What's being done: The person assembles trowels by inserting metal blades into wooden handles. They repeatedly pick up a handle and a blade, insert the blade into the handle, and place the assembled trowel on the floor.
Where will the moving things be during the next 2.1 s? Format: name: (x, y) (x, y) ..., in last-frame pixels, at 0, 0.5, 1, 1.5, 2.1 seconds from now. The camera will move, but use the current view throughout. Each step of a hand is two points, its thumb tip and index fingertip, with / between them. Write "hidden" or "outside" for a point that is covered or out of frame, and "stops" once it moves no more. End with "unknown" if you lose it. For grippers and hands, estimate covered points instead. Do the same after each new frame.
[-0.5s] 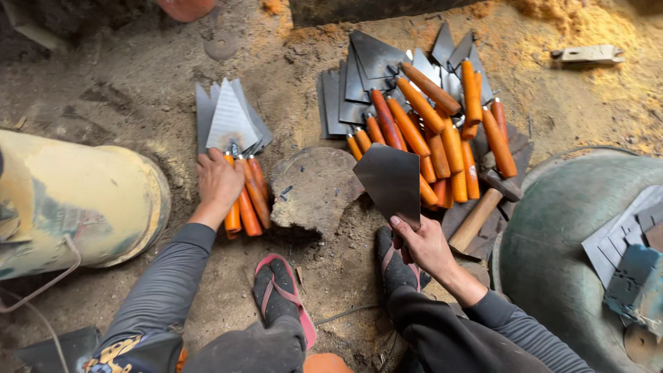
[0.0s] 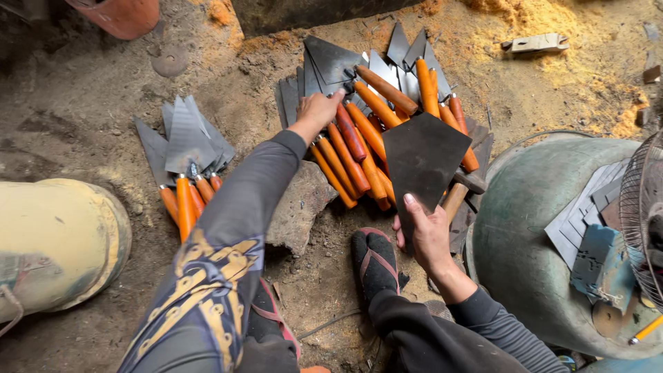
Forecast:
dark wide-bladed trowel: (422, 176) (401, 180) (380, 203) (362, 192) (342, 190)
trowel with red-orange handle: (340, 112) (277, 125) (277, 193) (278, 192) (274, 202)
left hand: (342, 94)/(326, 107) (289, 146)/(281, 155) (300, 216)/(297, 219) (275, 224)/(266, 219) (269, 213)/(268, 200)
right hand: (409, 195)/(399, 208) (395, 208)/(387, 221) (360, 224)/(352, 228) (356, 226)/(354, 237) (364, 234)/(353, 219)

